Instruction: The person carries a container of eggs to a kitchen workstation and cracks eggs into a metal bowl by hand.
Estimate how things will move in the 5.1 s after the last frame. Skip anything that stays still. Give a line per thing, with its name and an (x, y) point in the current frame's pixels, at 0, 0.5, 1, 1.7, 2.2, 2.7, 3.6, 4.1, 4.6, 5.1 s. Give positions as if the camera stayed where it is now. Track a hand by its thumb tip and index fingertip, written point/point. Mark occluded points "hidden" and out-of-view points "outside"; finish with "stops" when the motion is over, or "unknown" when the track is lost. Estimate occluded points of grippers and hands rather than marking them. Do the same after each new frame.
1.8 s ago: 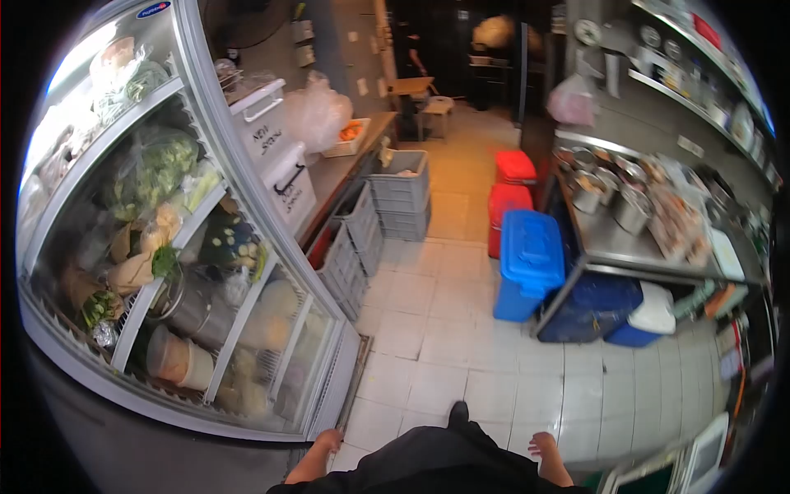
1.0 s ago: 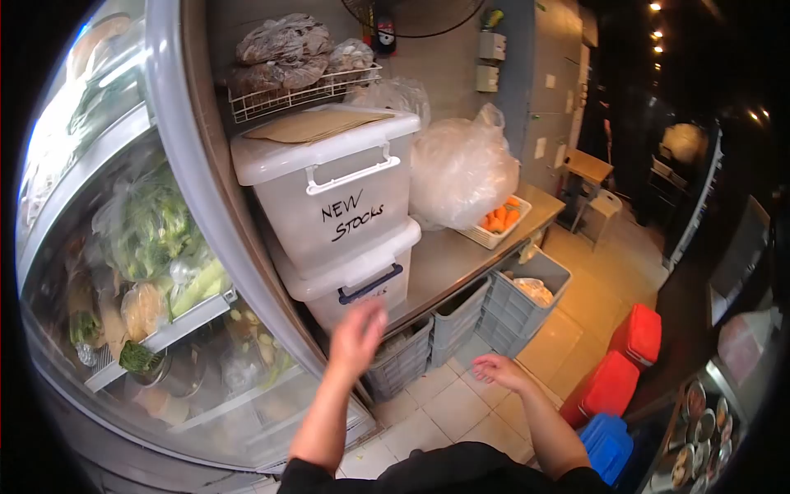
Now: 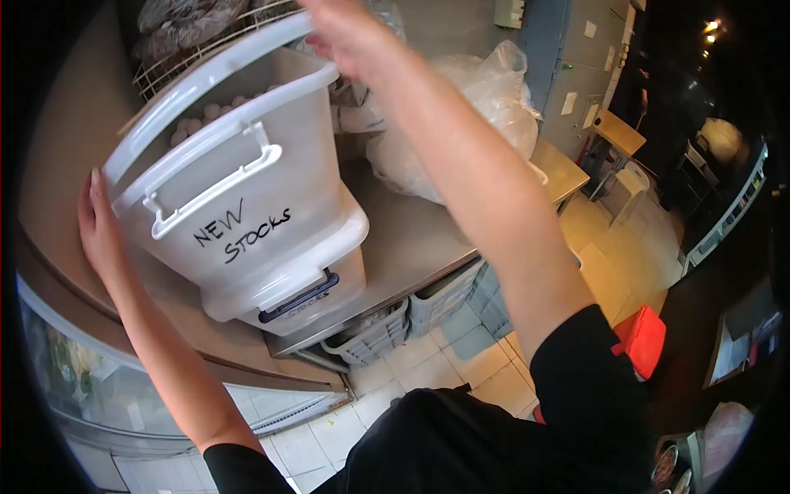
white plastic lid with brown paper: (197, 80) (215, 48) (528, 100) (563, 295) (470, 239) (403, 213) (407, 205) (406, 192) stops
white plastic egg bin labeled NEW STOCKS: (235, 185) (235, 185) (235, 185) (235, 185) (235, 185) (235, 185) (235, 185) (235, 185) (237, 186) (228, 205)
left hand: (93, 176)/(92, 168) (83, 146)/(73, 132) (473, 186)/(393, 92) (509, 444)/(483, 412) (423, 331)/(408, 316) (420, 269)/(395, 251) (419, 278)/(397, 268) (268, 288)/(229, 269) (191, 168)/(174, 158) (131, 278)/(113, 286)
right hand: outside/(292, 17) outside (643, 83)/(633, 76) (634, 291)/(636, 278) (543, 237)/(546, 228) (469, 197)/(470, 193) (483, 202)/(483, 192) (452, 147)/(443, 128) (350, 216)/(344, 195) (352, 192)/(345, 178)

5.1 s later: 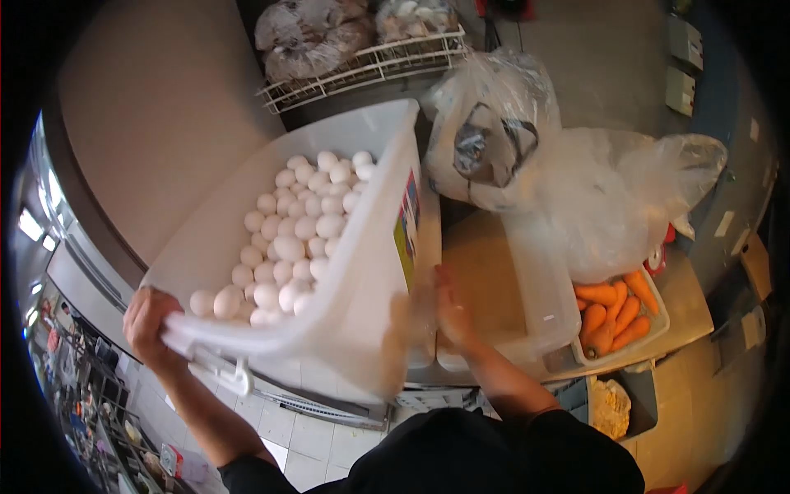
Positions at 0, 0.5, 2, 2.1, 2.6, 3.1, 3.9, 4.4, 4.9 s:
white plastic egg bin labeled NEW STOCKS: (302, 253) (303, 287) (330, 307) (331, 304) (321, 379) (221, 377) (172, 372) (172, 403) (165, 416)
left hand: (184, 307)/(171, 306) (186, 364)/(165, 358) (197, 465)/(202, 449) (193, 467)/(202, 454) (258, 480)/(256, 483) (206, 466)/(207, 470) (186, 431)/(187, 436) (201, 446)/(204, 451) (196, 456)/(200, 459)
right hand: (439, 273)/(441, 254) (352, 113)/(354, 113) (357, 112)/(349, 121) (354, 120)/(345, 130) (342, 265)/(338, 269) (240, 299)/(238, 301) (177, 330)/(180, 331) (171, 366)/(174, 367) (165, 383)/(170, 383)

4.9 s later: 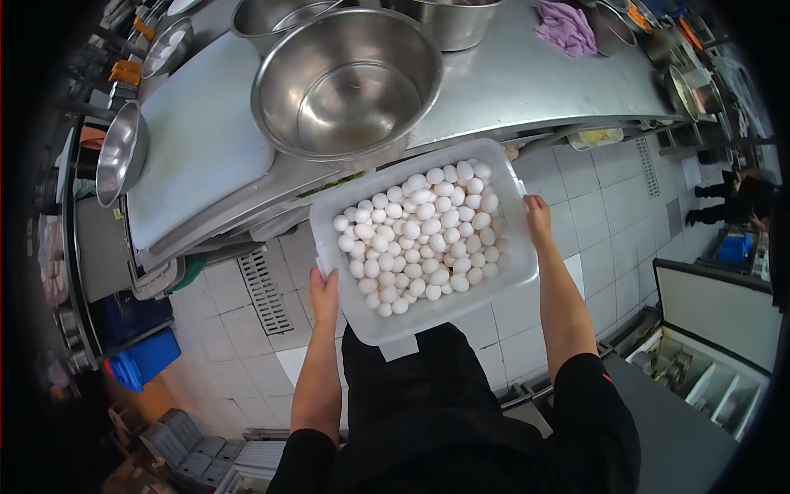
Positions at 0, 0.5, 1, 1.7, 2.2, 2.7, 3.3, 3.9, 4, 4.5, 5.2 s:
white plastic egg bin labeled NEW STOCKS: (423, 241) (409, 250) (361, 247) stops
white egg: hidden hidden hidden (213, 297) (73, 163) (69, 131) (66, 152) (85, 215) (89, 230) hidden hidden
white egg: hidden hidden hidden (331, 316) (90, 131) (82, 106) (77, 136) (85, 164) (90, 166) (90, 167) (73, 208)
left hand: (333, 266)/(329, 263) (338, 271)/(328, 271) (357, 243)/(358, 236) (198, 310)/(205, 277) (74, 152)/(85, 154) (72, 119)/(84, 122) (65, 136)/(73, 146) (85, 207)/(78, 202) (82, 198)/(78, 190) (89, 179)/(88, 155) (63, 195)/(60, 179)
right hand: (526, 194)/(522, 199) (466, 222)/(473, 205) (375, 221)/(374, 205) (324, 324)/(325, 297) (87, 127)/(97, 117) (79, 107)/(91, 92) (74, 144)/(78, 126) (77, 161)/(91, 151) (86, 145)/(93, 162) (82, 162)/(99, 156) (94, 185)/(103, 167)

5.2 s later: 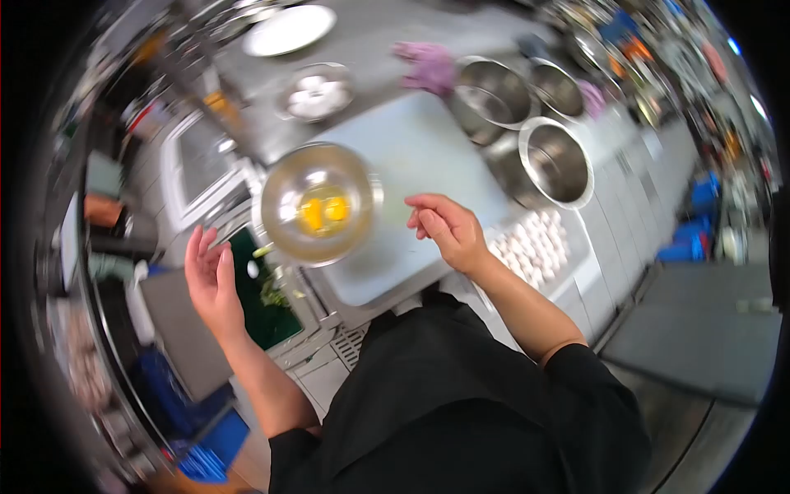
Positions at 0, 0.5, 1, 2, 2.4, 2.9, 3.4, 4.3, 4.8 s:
white egg: hidden hidden hidden (193, 188) (243, 171) (282, 188) hidden hidden hidden
white egg: hidden hidden hidden (302, 102) (282, 146) (314, 177) (320, 192) (226, 243) hidden
left hand: (223, 249)/(199, 226) (497, 277)/(497, 268) (485, 253)/(486, 242) (175, 183)/(195, 182) (227, 157)/(247, 170) (289, 179)/(293, 176) (259, 217)/(239, 197) (229, 255)/(211, 226) (464, 241)/(475, 217)
right hand: (418, 216)/(408, 199) (512, 271)/(515, 267) (485, 260)/(494, 254) (298, 92)/(301, 87) (267, 156)/(267, 140) (306, 187)/(289, 160) (312, 165)/(313, 192) (228, 256)/(221, 192) (481, 259)/(480, 246)

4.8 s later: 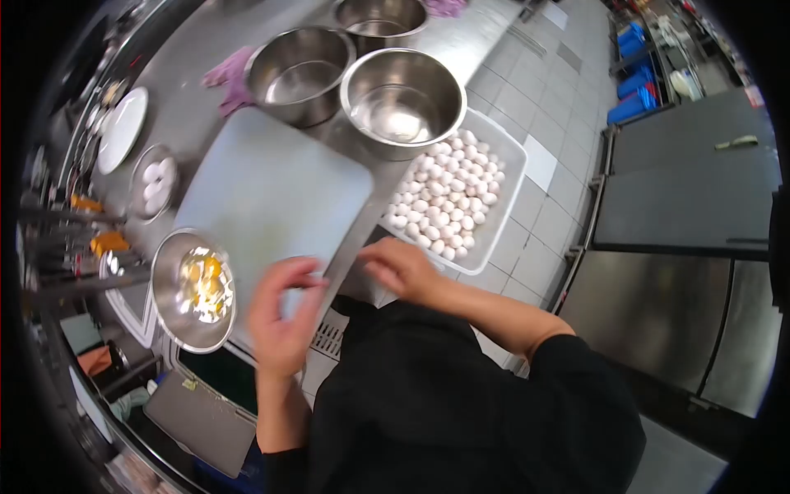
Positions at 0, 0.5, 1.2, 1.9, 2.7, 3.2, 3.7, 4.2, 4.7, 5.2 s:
white egg: hidden hidden (386, 293) (136, 299) (163, 320) hidden hidden hidden hidden hidden
white egg: hidden hidden (429, 268) (135, 272) (173, 287) (194, 310) (189, 317) (177, 382) hidden hidden
left hand: (308, 288)/(306, 259) (438, 204)/(441, 189) (397, 294)/(392, 267) (122, 294)/(141, 292) (164, 315)/(170, 309) (205, 309)/(188, 290) (203, 320)/(181, 297) (169, 379)/(150, 373) (456, 208)/(452, 197) (448, 173)/(454, 162)
right hand: (372, 264)/(364, 252) (477, 192)/(480, 185) (438, 269)/(416, 252) (132, 270)/(132, 252) (177, 296)/(156, 270) (184, 291)/(203, 303) (187, 314)/(194, 286) (231, 375)/(209, 357) (486, 192)/(489, 184) (483, 189)/(484, 184)

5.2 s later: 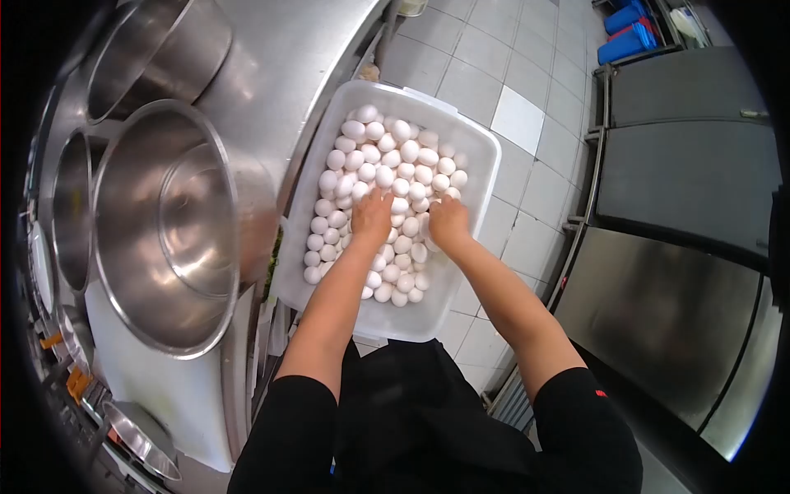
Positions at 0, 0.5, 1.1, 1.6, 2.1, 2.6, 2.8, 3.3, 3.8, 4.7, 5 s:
white egg: hidden (249, 468) (128, 474) outside outside outside outside hidden hidden hidden hidden
white egg: hidden (325, 429) (94, 405) (133, 444) (141, 445) (157, 445) (155, 456) (178, 476) hidden hidden hidden
white egg: hidden hidden hidden hidden hidden hidden hidden hidden hidden (316, 408) (172, 485)
white egg: hidden hidden hidden hidden hidden hidden hidden hidden hidden (371, 359) (188, 484)
left hand: (381, 208)/(388, 189) outside/(237, 455) (114, 458)/(117, 448) (129, 477)/(147, 482) (166, 489)/(158, 481) (165, 470)/(147, 456) (167, 483)/(145, 471) (150, 479)/(138, 473) (365, 280)/(356, 257) (324, 423)/(316, 383) (170, 485)/(166, 475)
right hand: (437, 218)/(439, 209) (315, 463)/(291, 437) (88, 428)/(84, 409) (139, 475)/(124, 460) (141, 478)/(135, 458) (144, 470)/(148, 452) (150, 485)/(142, 461) outside/(192, 485) (413, 215)/(418, 197) (378, 363)/(355, 342) outside/(175, 471)

